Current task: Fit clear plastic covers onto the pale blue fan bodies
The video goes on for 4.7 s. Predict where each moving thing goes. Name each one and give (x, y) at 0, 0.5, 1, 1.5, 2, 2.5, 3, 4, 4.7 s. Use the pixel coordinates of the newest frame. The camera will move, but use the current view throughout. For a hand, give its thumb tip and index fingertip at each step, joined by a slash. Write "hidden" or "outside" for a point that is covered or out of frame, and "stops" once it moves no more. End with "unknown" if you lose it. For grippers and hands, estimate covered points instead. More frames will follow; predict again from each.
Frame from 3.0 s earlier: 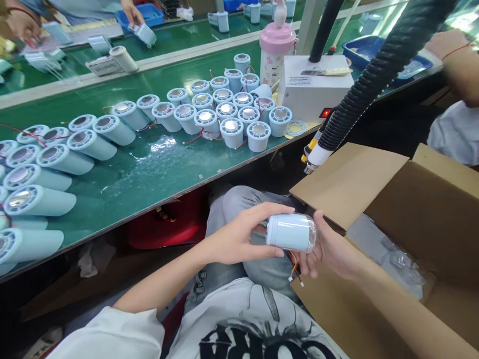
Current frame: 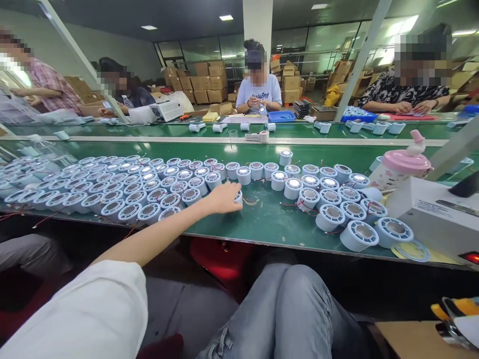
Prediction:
pale blue fan body: (236, 196) (290, 284) (333, 311) (346, 319) (356, 338) (356, 343) (353, 343) (393, 335) (436, 351)
clear plastic cover: hidden hidden (353, 329) (361, 334) (372, 353) (372, 358) outside (405, 354) outside
left hand: (241, 203)/(239, 195) (299, 260)/(297, 283) (339, 353)/(346, 303) (348, 357)/(353, 303) outside/(370, 315) outside/(374, 322) outside/(372, 323) outside/(396, 279) outside/(433, 331)

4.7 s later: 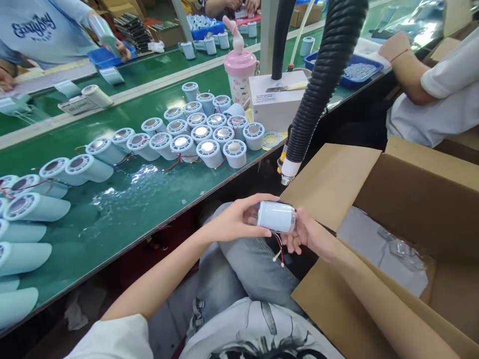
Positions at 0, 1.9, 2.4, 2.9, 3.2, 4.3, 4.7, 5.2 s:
pale blue fan body: (37, 207) (37, 207) (43, 228) (169, 250) (209, 256) (231, 245) (231, 241) (231, 248)
clear plastic cover: hidden hidden hidden hidden (243, 232) (252, 241) (250, 237) (250, 243)
left hand: (272, 239)/(279, 201) (76, 137)/(65, 139) (69, 218)/(49, 216) (170, 228)/(185, 233) (227, 248)/(230, 239) (246, 267)/(247, 224) (241, 259)/(242, 218) (240, 276)/(244, 222)

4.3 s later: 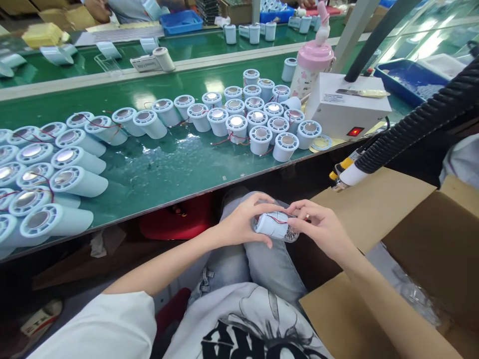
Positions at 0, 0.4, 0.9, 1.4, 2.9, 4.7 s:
pale blue fan body: (272, 224) (276, 221) (278, 226) (279, 228) (287, 230) hidden
pale blue fan body: (79, 182) (79, 182) (79, 182) (79, 182) (79, 182) (74, 195)
left hand: (277, 249)/(285, 211) (278, 240)/(282, 204) (277, 254)/(290, 207) (272, 257)/(289, 207) (280, 258)/(293, 207) (84, 182)/(62, 184)
right hand: (287, 220)/(300, 232) (288, 240)/(285, 218) (293, 243)/(293, 218) (295, 231)/(292, 216) (297, 245)/(293, 213) unknown

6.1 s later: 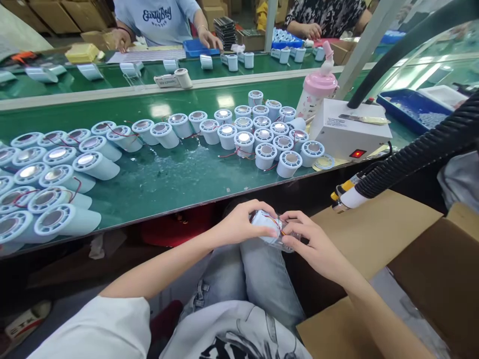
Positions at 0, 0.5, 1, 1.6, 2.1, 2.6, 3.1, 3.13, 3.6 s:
pale blue fan body: (266, 226) (280, 234) (284, 239) (287, 244) (289, 245) (291, 249) stops
clear plastic cover: (286, 237) (291, 236) (295, 242) (299, 247) (303, 248) (306, 252) stops
left hand: (280, 238)/(277, 220) (282, 258)/(286, 217) (281, 265)/(291, 220) (279, 270)/(293, 223) (280, 269)/(295, 222) (282, 275)/(300, 228) (280, 279)/(304, 232) (280, 278)/(304, 233) (286, 278)/(304, 235)
right hand: (281, 238)/(284, 246) (298, 230)/(300, 236) (296, 258)/(294, 233) (302, 253)/(297, 232) (304, 261)/(302, 234) (310, 253)/(305, 236) (312, 235)/(302, 253) (312, 235)/(302, 256) (307, 235)/(292, 269)

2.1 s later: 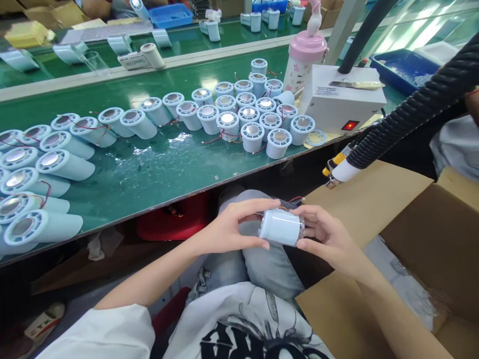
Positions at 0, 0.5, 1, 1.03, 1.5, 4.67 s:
pale blue fan body: (94, 131) (94, 131) (94, 131) (94, 131) (94, 131) (193, 208)
left hand: (271, 252)/(283, 204) (273, 258)/(289, 210) (272, 262)/(293, 214) (272, 262)/(293, 215) (278, 260)/(293, 217) (182, 189)/(205, 200)
right hand: (295, 242)/(292, 216) (300, 234)/(295, 217) (302, 216)/(294, 234) (302, 215)/(294, 237) (299, 216)/(284, 251) (269, 246)/(259, 222)

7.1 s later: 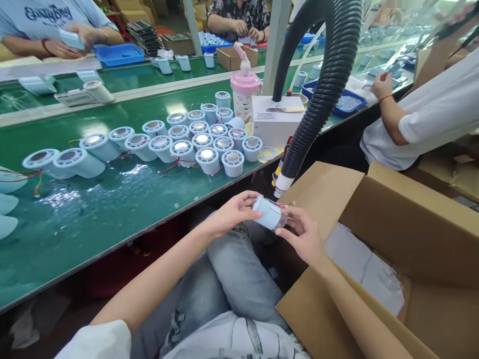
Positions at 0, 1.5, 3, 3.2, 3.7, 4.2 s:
pale blue fan body: (267, 212) (252, 245) (252, 263) (253, 265) (254, 266) (252, 259)
clear plastic cover: (278, 217) (267, 247) (266, 263) (267, 267) (267, 265) (263, 259)
left hand: (266, 215)/(265, 199) (245, 275)/(246, 229) (244, 301)/(260, 244) (244, 304)/(259, 244) (247, 301)/(261, 248) (249, 285)/(256, 236)
right hand: (276, 231)/(281, 215) (273, 262)/(268, 235) (269, 248)/(265, 246) (268, 241)/(266, 252) (265, 235)/(266, 277) (268, 284)/(265, 255)

